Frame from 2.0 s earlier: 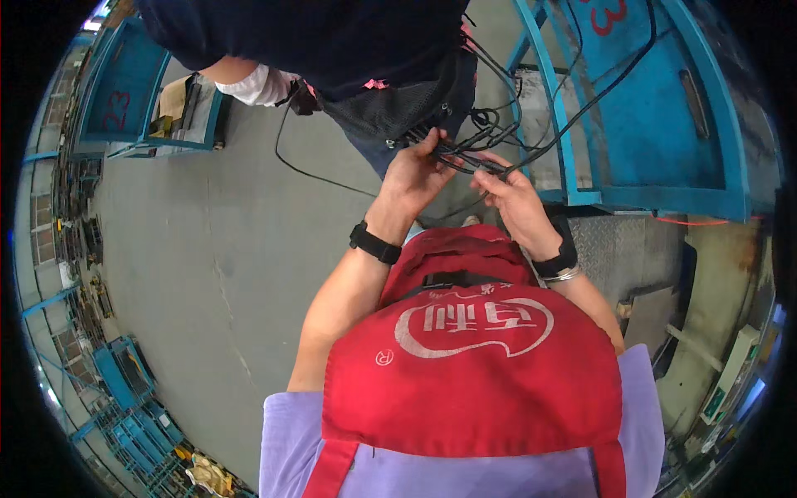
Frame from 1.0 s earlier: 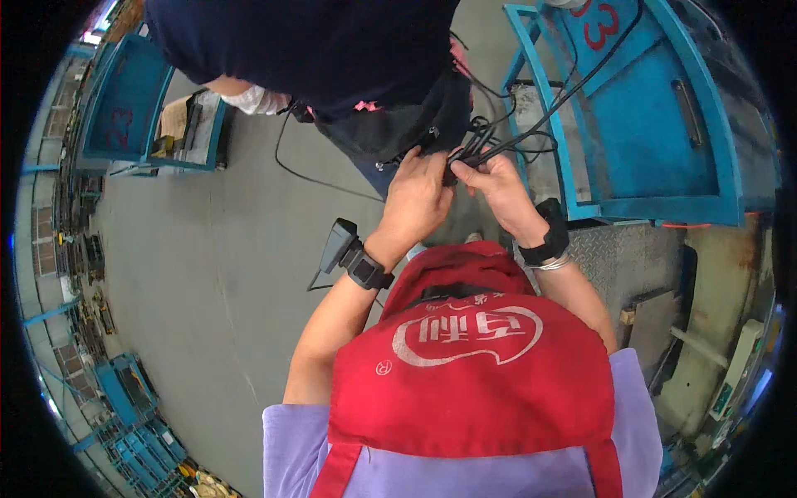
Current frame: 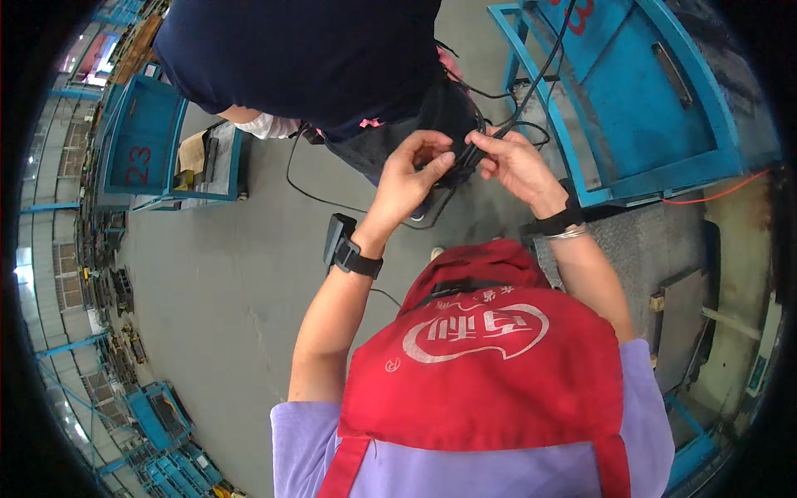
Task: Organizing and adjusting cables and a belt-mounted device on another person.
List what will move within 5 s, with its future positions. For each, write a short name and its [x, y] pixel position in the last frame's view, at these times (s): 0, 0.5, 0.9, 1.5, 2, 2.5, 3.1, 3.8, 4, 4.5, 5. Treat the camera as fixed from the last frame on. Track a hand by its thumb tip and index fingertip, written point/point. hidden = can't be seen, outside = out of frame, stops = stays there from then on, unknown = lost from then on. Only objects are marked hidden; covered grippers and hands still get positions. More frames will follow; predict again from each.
bundle of black cables: [464, 159] [459, 179] [459, 187] [471, 189] [467, 221] [473, 218] [475, 170] [468, 190] [470, 186] [473, 179] [463, 182]
left hand: [453, 160]/[450, 148] [429, 196]/[439, 173] [432, 187]/[443, 172] [446, 191]/[451, 173] [416, 172]/[415, 158] [387, 185]/[390, 167] [455, 165]/[455, 154] [425, 169]/[431, 157] [439, 201]/[449, 184] [433, 181]/[433, 172] [411, 187]/[403, 179]
right hand: [477, 134]/[472, 143] [493, 154]/[477, 145] [496, 218]/[484, 210] [490, 238]/[482, 237] [499, 213]/[488, 207] [492, 207]/[481, 201] [499, 145]/[481, 134] [496, 154]/[486, 159] [497, 151]/[488, 153] [505, 145]/[499, 140] [498, 147]/[488, 146]

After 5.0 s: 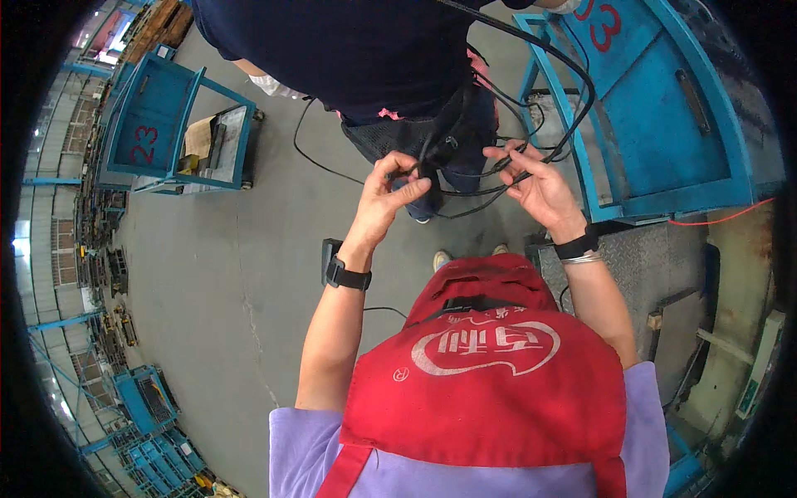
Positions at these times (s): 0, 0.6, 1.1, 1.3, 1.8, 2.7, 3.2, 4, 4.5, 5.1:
bundle of black cables: [481, 184] [479, 191] [484, 185] [495, 177] [489, 166] [484, 172] [495, 162] [494, 173] stops
left hand: [427, 185]/[419, 176] [364, 150]/[376, 153] [402, 196]/[405, 177] [401, 240]/[406, 222] [475, 264]/[484, 252] [459, 221]/[444, 203] [475, 205]/[471, 206] [485, 225]/[485, 198] [302, 149]/[292, 148] [499, 195]/[490, 171]
right hand: [518, 151]/[509, 149] [521, 144]/[510, 146] [531, 141]/[525, 145] [529, 141]/[523, 145] [524, 131]/[519, 134] [512, 140]/[502, 144] [523, 132]/[507, 134] [517, 148]/[511, 154] [518, 147]/[512, 151] [499, 163]/[497, 164]

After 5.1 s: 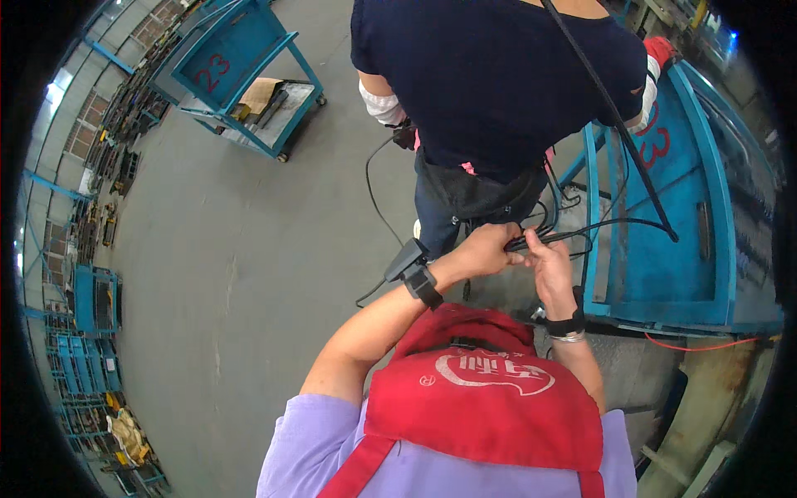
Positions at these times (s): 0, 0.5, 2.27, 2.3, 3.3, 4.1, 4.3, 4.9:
bundle of black cables: [523, 242] [534, 237] [517, 238] [517, 237] [497, 195] [495, 190] [495, 191] [505, 198]
left hand: [520, 257]/[521, 235] [526, 251]/[519, 251] [451, 235]/[456, 216] [463, 235]/[469, 209] [494, 205]/[485, 224] [493, 202]/[498, 211] [491, 199]/[499, 211] [504, 204]/[504, 223]
right hand: [531, 231]/[529, 232] [527, 237]/[531, 234] [519, 229]/[514, 231] [516, 228]/[512, 231] [566, 201]/[568, 188] [487, 232]/[518, 205] [486, 243]/[510, 211] [574, 194]/[589, 174]

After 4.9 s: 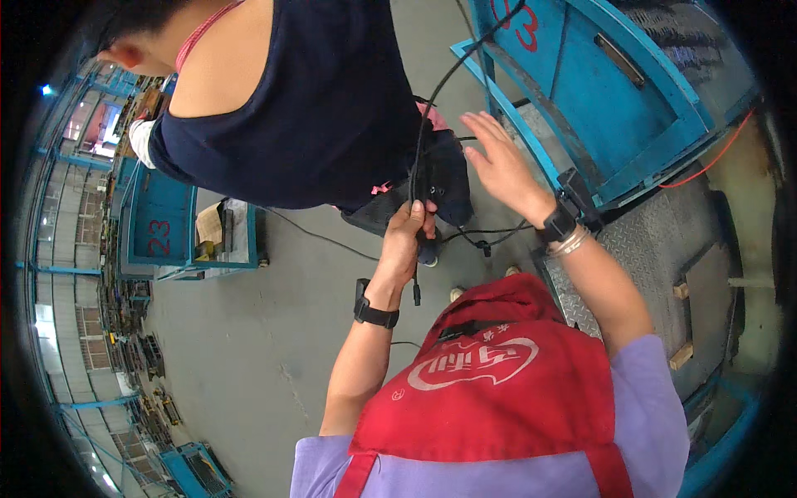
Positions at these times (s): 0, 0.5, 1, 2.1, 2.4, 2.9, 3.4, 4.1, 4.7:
bundle of black cables: [417, 193] [420, 193] [415, 197] [434, 210] [422, 203] [423, 197] [421, 198] [425, 195] [405, 195]
left hand: [418, 199]/[433, 213] [426, 202]/[437, 215] [418, 193]/[427, 206] [427, 189]/[432, 188] [424, 189]/[428, 195] [449, 214]/[444, 189] [440, 202]/[446, 209] [442, 202]/[444, 210] [426, 192]/[425, 208]
right hand: [469, 142]/[468, 114] [461, 112]/[452, 129] [548, 145]/[531, 154] [457, 211]/[459, 227] [424, 202]/[443, 210] [431, 193]/[437, 195] [427, 181]/[437, 187] [428, 165]/[423, 162] [513, 168]/[513, 160]

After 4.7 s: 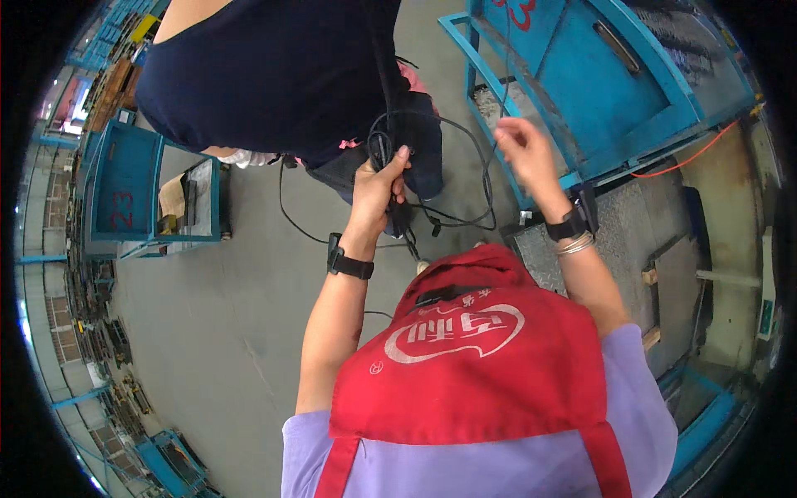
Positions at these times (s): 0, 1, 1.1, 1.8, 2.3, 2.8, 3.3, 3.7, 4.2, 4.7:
bundle of black cables: [384, 152] [393, 163] [380, 156] [368, 162] [370, 159] [373, 154] [383, 147] [382, 145] [388, 145] [373, 150]
left hand: [406, 149]/[404, 167] [407, 140]/[414, 152] [393, 134]/[399, 154] [365, 131]/[374, 163] [376, 131]/[386, 154] [386, 142]/[393, 140] [392, 140]/[409, 144] [382, 134]/[413, 147] [411, 145]/[418, 153] [399, 143]/[398, 150]
right hand: [497, 133]/[497, 125] [439, 209]/[436, 206] [455, 185]/[449, 180] [476, 213]/[475, 217] [502, 145]/[489, 141] [438, 112]/[428, 106] [426, 88]/[413, 91] [419, 88]/[412, 86] [409, 95]/[403, 99] [421, 131]/[417, 128]

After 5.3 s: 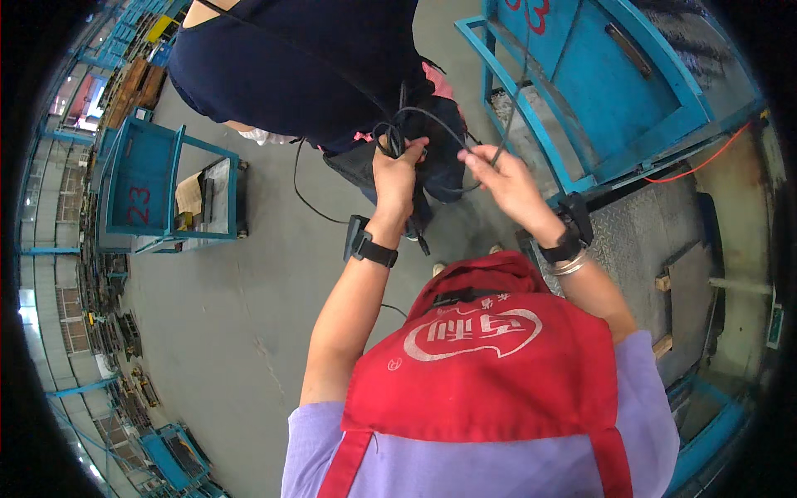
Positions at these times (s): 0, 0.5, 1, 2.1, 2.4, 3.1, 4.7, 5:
bundle of black cables: [397, 143] [403, 169] [389, 159] [397, 167] [393, 166] [392, 158] [400, 161] [401, 158]
left hand: [423, 144]/[416, 138] [412, 142]/[412, 150] [404, 148]/[401, 150] [403, 140]/[413, 140] [403, 139]/[401, 142] [406, 145]/[412, 134] [419, 155]/[428, 148] [424, 153]/[431, 148]
right hand: [474, 160]/[464, 157] [446, 187]/[435, 192] [480, 160]/[470, 161] [459, 232]/[453, 231] [500, 201]/[483, 209] [509, 149]/[499, 150] [553, 191]/[550, 183] [479, 209]/[469, 200]

